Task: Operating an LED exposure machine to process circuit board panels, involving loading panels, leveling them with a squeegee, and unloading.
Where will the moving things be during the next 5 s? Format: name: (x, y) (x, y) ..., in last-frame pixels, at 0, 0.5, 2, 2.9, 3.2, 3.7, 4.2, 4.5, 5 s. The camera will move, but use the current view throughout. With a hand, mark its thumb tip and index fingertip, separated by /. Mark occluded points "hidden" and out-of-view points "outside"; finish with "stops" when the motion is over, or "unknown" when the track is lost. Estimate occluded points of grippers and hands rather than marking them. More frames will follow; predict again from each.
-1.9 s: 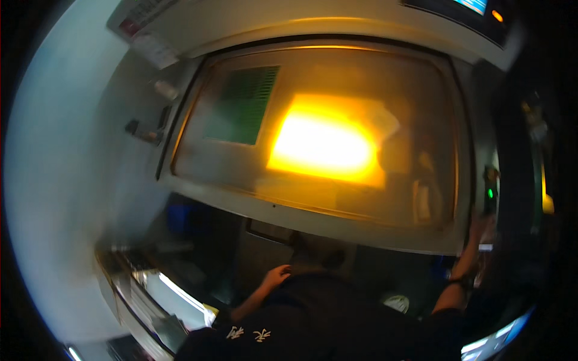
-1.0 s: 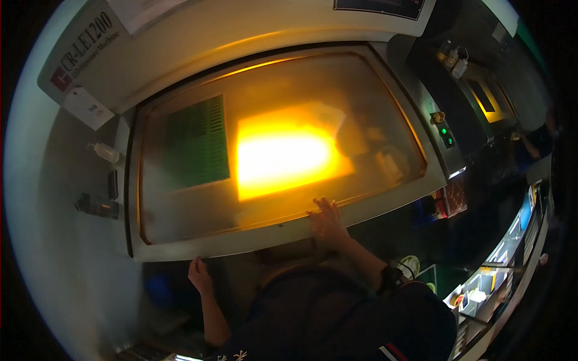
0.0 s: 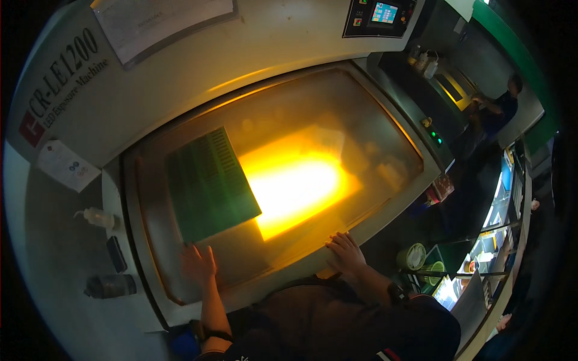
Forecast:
green patterned circuit panel: hidden (192, 146) (192, 146) (230, 180) (242, 190) (257, 216) (304, 302) outside outside
exposure drawer with clear hinged lid: hidden (251, 162) (253, 201) (230, 248) (264, 207) (338, 256) (326, 192) stops
left hand: (207, 249)/(188, 244) (288, 258)/(280, 248) (256, 316)/(253, 304) outside/(133, 302) (116, 354)/(105, 295) (142, 322)/(113, 269) (228, 268)/(235, 258) (303, 306)/(309, 297) outside
right hand: (329, 260)/(328, 244) (302, 198)/(299, 183) (326, 277)/(340, 268) (277, 216)/(280, 206) (288, 208)/(294, 200) (295, 221)/(297, 221) (314, 311)/(311, 313) outside outside

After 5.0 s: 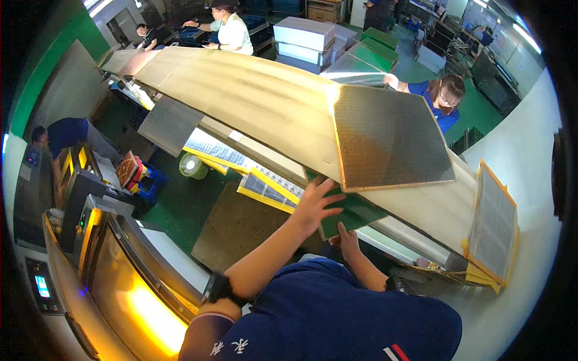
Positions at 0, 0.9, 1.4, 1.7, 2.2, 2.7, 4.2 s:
green patterned circuit panel: (348, 209) (338, 166) hidden hidden hidden hidden hidden
dark copper-edged circuit panel: (390, 137) (144, 294) outside outside (197, 360) outside outside
exposure drawer with clear hinged lid: (72, 307) (72, 307) (72, 307) (72, 307) outside (162, 337) (183, 309)
left hand: (329, 183)/(331, 178) (192, 318)/(190, 320) (197, 339)/(199, 334) (209, 350)/(203, 355) (197, 344)/(192, 351) (191, 312)/(186, 304) (196, 315)/(197, 344)
right hand: (340, 224)/(334, 227) (290, 237)/(294, 241) (213, 269)/(217, 269) (142, 300)/(140, 298) (95, 331)/(87, 334) (190, 285)/(184, 282) (180, 258)/(177, 262)

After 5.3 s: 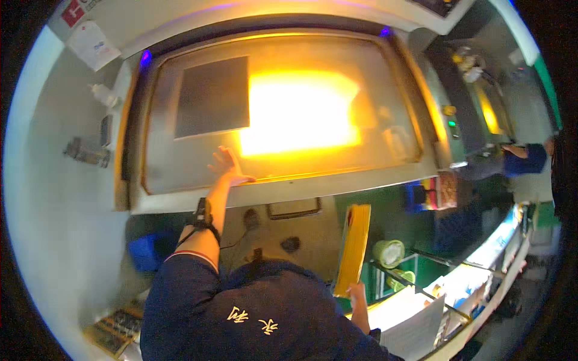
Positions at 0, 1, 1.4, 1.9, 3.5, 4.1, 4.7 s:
yellow squeegee: (353, 250) (224, 186) (209, 96) (209, 68) (240, 56) (238, 176) (311, 231)
left hand: (256, 180)/(229, 148) (190, 203)/(194, 181) (176, 101)/(188, 92) (180, 78)/(189, 64) (214, 63)/(221, 51) (203, 183)/(214, 163) (273, 248)/(283, 233)
right hand: (349, 287)/(349, 282) (261, 188)/(250, 173) (241, 98)/(235, 86) (240, 65)/(228, 57) (277, 51)/(264, 45) (286, 179)/(270, 162) (353, 225)/(342, 218)

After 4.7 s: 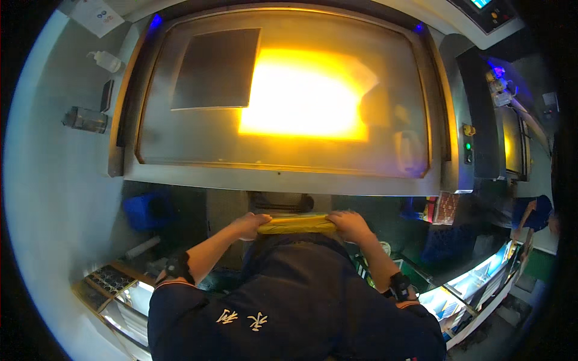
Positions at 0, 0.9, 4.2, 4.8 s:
yellow squeegee: (296, 224) hidden (293, 159) (293, 159)
exposure drawer with clear hinged lid: hidden hidden (298, 16) (337, 64)
left hand: (255, 231)/(269, 218) (264, 224)/(257, 216) (230, 168)/(227, 148) (278, 153)/(276, 136)
right hand: (339, 229)/(330, 218) (445, 164)/(456, 160) (337, 178)/(353, 168) (349, 223)/(352, 219)

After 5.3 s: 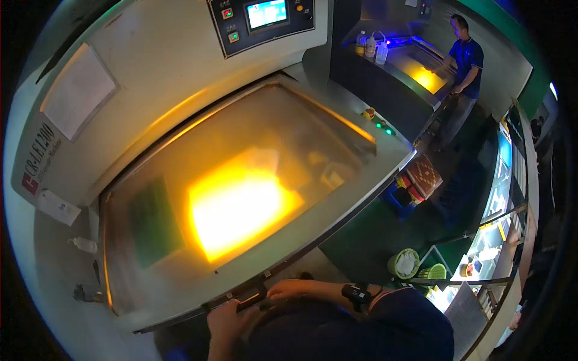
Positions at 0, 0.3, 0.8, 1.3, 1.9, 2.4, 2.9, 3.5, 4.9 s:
green patterned circuit panel: (154, 221) (154, 221) (173, 255) (175, 258) outside outside outside hidden hidden
dark copper-edged circuit panel: hidden hidden hidden hidden hidden hidden (296, 345) (154, 248) (151, 231)
exposure drawer with clear hinged lid: (239, 199) (185, 199) hidden hidden hidden hidden hidden hidden (148, 297)
left hand: (256, 312)/(238, 309) (208, 307)/(183, 294) (178, 277)/(170, 261) (175, 300)/(165, 281) outside outside (218, 328)/(222, 326) (186, 283)/(185, 274) (203, 350)/(185, 334)
right hand: (272, 299)/(269, 295) (218, 298)/(215, 294) (206, 246)/(209, 233) (213, 276)/(225, 280) outside outside outside (247, 323)/(250, 317) (234, 302)/(236, 293)

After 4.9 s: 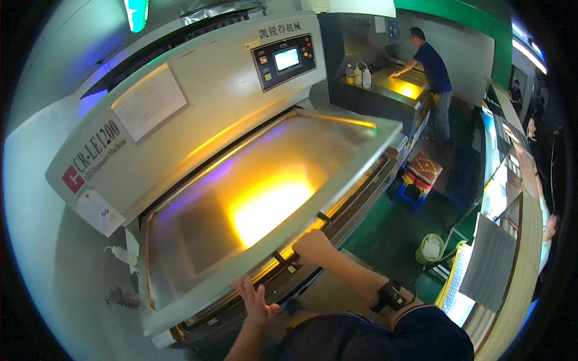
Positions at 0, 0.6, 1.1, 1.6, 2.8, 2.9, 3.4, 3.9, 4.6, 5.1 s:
yellow squeegee: hidden hidden hidden hidden (343, 270) (333, 285) (249, 272) (181, 208) (178, 205) (232, 266)
exposure drawer with clear hinged lid: (257, 199) (253, 206) (256, 214) (253, 221) stops
left hand: (277, 306)/(261, 284) (246, 266)/(233, 253) (248, 266)/(233, 255) (280, 267)/(243, 254) (278, 265)/(242, 252) (276, 264)/(245, 253) (246, 310)/(238, 291) (190, 242)/(194, 231) (179, 238)/(180, 225) (221, 309)/(221, 289)
right hand: (299, 259)/(300, 251) (322, 284)/(324, 278) (318, 283)/(317, 280) (344, 275)/(340, 271) (386, 264)/(374, 263) (385, 263)/(373, 265) (291, 267)/(277, 262) (233, 212)/(222, 209) (229, 218)/(212, 209) (271, 271)/(260, 265)

